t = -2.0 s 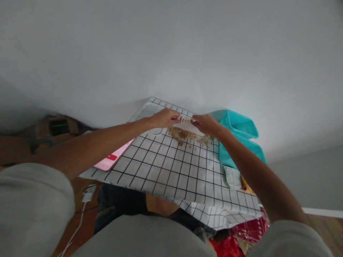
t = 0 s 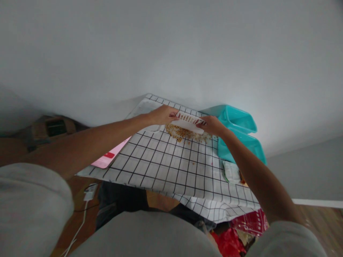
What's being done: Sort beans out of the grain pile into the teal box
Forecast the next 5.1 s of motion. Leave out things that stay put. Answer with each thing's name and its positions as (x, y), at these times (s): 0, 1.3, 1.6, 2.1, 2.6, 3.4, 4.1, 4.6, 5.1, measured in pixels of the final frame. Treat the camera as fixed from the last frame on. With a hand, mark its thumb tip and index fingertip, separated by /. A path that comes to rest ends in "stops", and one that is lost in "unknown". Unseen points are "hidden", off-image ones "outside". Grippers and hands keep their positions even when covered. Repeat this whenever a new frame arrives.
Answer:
white slotted plastic scraper: (189, 123) (187, 128) (186, 126) (182, 121) (182, 123) (183, 127) stops
left hand: (178, 120)/(179, 121) (176, 125)/(179, 124) (175, 123)/(177, 122) (171, 120)/(172, 120) (172, 121)/(174, 121) (172, 124)/(174, 123) (172, 120)/(175, 122) (173, 121)/(176, 118) (174, 118)/(178, 117)
right hand: (198, 126)/(196, 123) (196, 131)/(194, 129) (196, 127)/(195, 126) (192, 123)/(191, 122) (192, 124)/(190, 122) (193, 128)/(191, 126) (192, 127)/(190, 126) (195, 131)/(192, 129) (196, 132)/(192, 131)

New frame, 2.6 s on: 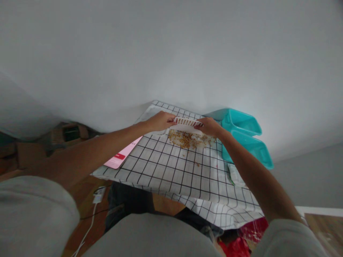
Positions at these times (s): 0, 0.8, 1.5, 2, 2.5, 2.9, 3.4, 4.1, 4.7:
right hand: (196, 127)/(194, 126) (198, 131)/(195, 129) (196, 130)/(195, 129) (199, 134)/(196, 132) stops

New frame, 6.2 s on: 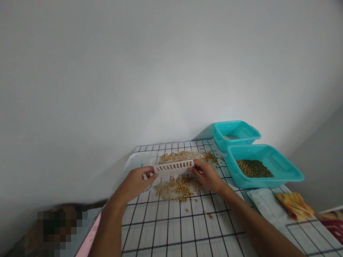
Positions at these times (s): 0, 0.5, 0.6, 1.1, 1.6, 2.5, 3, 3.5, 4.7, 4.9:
white slotted plastic scraper: (174, 169) (175, 174) (175, 174) (177, 175) (183, 166) (193, 169) (193, 173) (193, 178) (198, 177) (196, 177)
left hand: (157, 174)/(158, 175) (157, 183)/(157, 187) (157, 185)/(156, 188) (159, 183)/(159, 187) (165, 171)/(166, 170) (175, 173)/(177, 172) (175, 175)/(178, 173) (173, 179)/(178, 177) (181, 174)/(184, 171) (179, 174)/(181, 172)
right hand: (192, 169)/(188, 171) (193, 171)/(191, 174) (193, 171)/(191, 174) (196, 171)/(193, 173) (201, 166)/(197, 168) (211, 171)/(209, 171) (213, 178)/(209, 177) (214, 185)/(209, 183) (222, 185)/(215, 179) (219, 184)/(212, 180)

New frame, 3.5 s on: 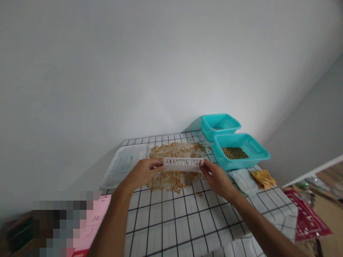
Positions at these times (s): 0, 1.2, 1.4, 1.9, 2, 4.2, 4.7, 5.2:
white slotted plastic scraper: (183, 165) (188, 163) (186, 163) (188, 168) (187, 168) (251, 136) (262, 136) (247, 180)
teal box with green beans: (240, 151) (240, 151) (240, 151) (240, 151) (240, 151) hidden (247, 160) (223, 206)
left hand: (165, 167)/(169, 165) (173, 162)/(175, 159) (170, 162)/(172, 161) (169, 170)/(171, 168) (169, 170)/(170, 169) unknown
right hand: (202, 168)/(198, 168) (209, 167)/(203, 164) (206, 167)/(200, 165) (207, 170)/(201, 168) (207, 170)/(201, 168) (266, 135)/(265, 137) (279, 134)/(272, 133) (270, 171)/(253, 161)

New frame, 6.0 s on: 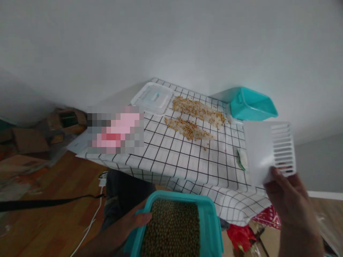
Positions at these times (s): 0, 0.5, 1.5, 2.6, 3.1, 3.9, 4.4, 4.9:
white slotted plastic scraper: (268, 152) (243, 156) (224, 149) (211, 128) (211, 131) (200, 146) (208, 161) (203, 131)
teal box with green beans: (177, 228) (178, 210) (174, 199) hidden (173, 201) stops
left hand: (152, 209)/(162, 195) (159, 189)/(165, 188) (160, 175)/(162, 178) unknown
right hand: (274, 169)/(277, 158) (254, 167)/(257, 161) (236, 157)/(236, 150) (222, 135)/(222, 129) (223, 138)/(223, 132) (213, 155)/(212, 150) (221, 170)/(221, 163) (214, 137)/(214, 134)

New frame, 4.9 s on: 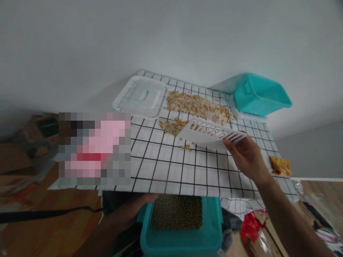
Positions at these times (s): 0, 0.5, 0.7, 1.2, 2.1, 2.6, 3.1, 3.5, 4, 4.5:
white slotted plastic scraper: (210, 135) (211, 172) (214, 199) (236, 141) (222, 147) (213, 164) (229, 206) (217, 212) (221, 135) (215, 139)
left hand: (158, 193)/(164, 194) (158, 193)/(164, 196) (160, 194)/(163, 201) (158, 193)/(165, 196) (160, 194)/(166, 196) (161, 194)/(166, 197) (162, 193)/(168, 195) (162, 194)/(165, 202) unknown
right hand: (226, 143)/(224, 138) (229, 182)/(226, 174) (235, 209)/(229, 199) (250, 153)/(250, 149) (238, 155)/(237, 150) (233, 176)/(232, 169) (248, 218)/(244, 208) (243, 214)/(237, 206) (237, 146)/(236, 141) (231, 149)/(230, 144)

